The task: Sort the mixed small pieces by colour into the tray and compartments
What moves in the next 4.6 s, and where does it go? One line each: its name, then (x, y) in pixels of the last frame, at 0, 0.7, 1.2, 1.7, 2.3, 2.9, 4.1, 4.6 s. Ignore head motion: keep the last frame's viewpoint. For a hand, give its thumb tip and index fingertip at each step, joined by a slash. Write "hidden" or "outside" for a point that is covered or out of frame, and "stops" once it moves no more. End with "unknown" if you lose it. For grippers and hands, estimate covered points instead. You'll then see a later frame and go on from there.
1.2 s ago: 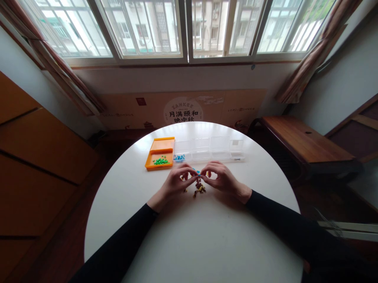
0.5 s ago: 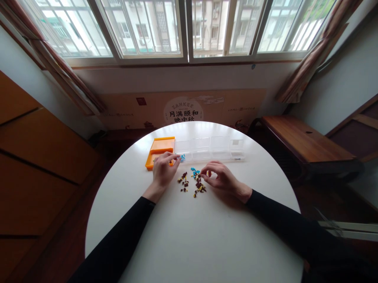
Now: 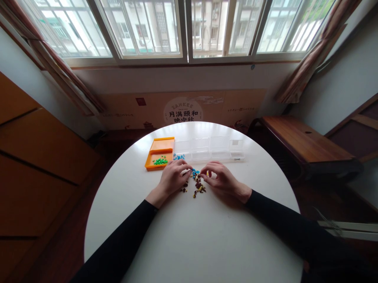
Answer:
left hand: (191, 170)/(192, 171) (191, 169)/(191, 171) (197, 173)/(196, 177) (198, 175)/(198, 177) (197, 175)/(197, 176) (194, 170)/(193, 171) (192, 171)/(192, 172) (192, 170)/(190, 173)

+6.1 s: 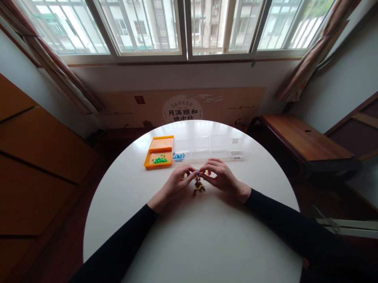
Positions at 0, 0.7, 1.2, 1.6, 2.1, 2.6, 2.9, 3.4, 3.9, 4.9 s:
small blue piece: (198, 172) (199, 173) (199, 172) (198, 171) (178, 155) hidden hidden hidden hidden hidden
small blue piece: hidden hidden hidden hidden hidden hidden (193, 170) (198, 171) (198, 172) (178, 155)
left hand: (198, 173)/(198, 178) (198, 174)/(198, 173) (198, 174)/(198, 174) (196, 175)/(196, 177) (176, 154)/(176, 156) (191, 170)/(192, 171) (192, 169)/(191, 171) (197, 174)/(196, 175) (197, 175)/(197, 174) (177, 156)/(177, 154)

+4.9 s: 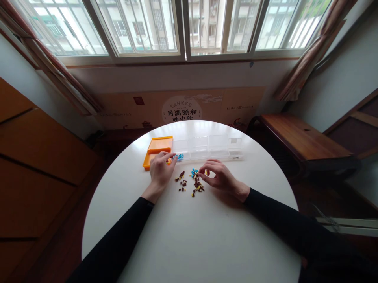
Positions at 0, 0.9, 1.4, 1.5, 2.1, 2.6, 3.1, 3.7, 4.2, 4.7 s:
small blue piece: hidden (192, 172) (194, 171) (196, 171) (196, 173) (196, 172) (196, 172) (177, 156) hidden hidden
left hand: (176, 157)/(176, 155) (190, 171)/(190, 173) (192, 171)/(192, 173) (193, 173)/(193, 175) (196, 175)/(195, 175) (195, 174)/(194, 175) (194, 172)/(193, 173) (176, 156)/(176, 156) (189, 175)/(191, 173) (188, 175)/(191, 175)

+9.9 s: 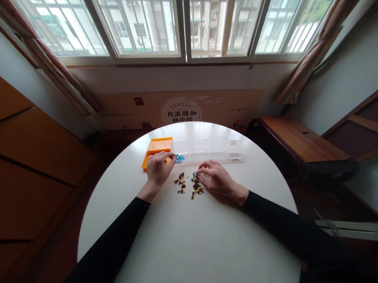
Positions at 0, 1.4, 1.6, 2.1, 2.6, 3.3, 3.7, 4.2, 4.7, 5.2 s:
small blue piece: hidden hidden hidden (194, 175) (194, 175) (195, 176) (195, 176) (194, 176) (187, 165) (181, 159)
left hand: (175, 157)/(175, 157) (190, 180)/(193, 180) (191, 179)/(192, 180) (193, 178)/(193, 178) (193, 177)/(192, 178) (193, 179)/(193, 179) (193, 179)/(194, 179) (193, 179)/(193, 179) (186, 166)/(186, 166) (180, 162)/(180, 161)

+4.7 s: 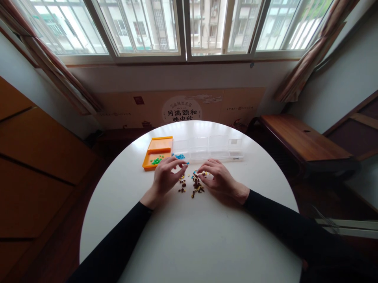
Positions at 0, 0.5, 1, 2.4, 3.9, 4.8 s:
small blue piece: (187, 164) (181, 158) hidden hidden hidden hidden
small blue piece: hidden hidden hidden (197, 173) (197, 172) (180, 155)
left hand: (187, 165)/(186, 165) (181, 161)/(181, 160) (191, 178)/(191, 179) (196, 176)/(196, 177) (194, 175)/(195, 175) (178, 155)/(178, 156)

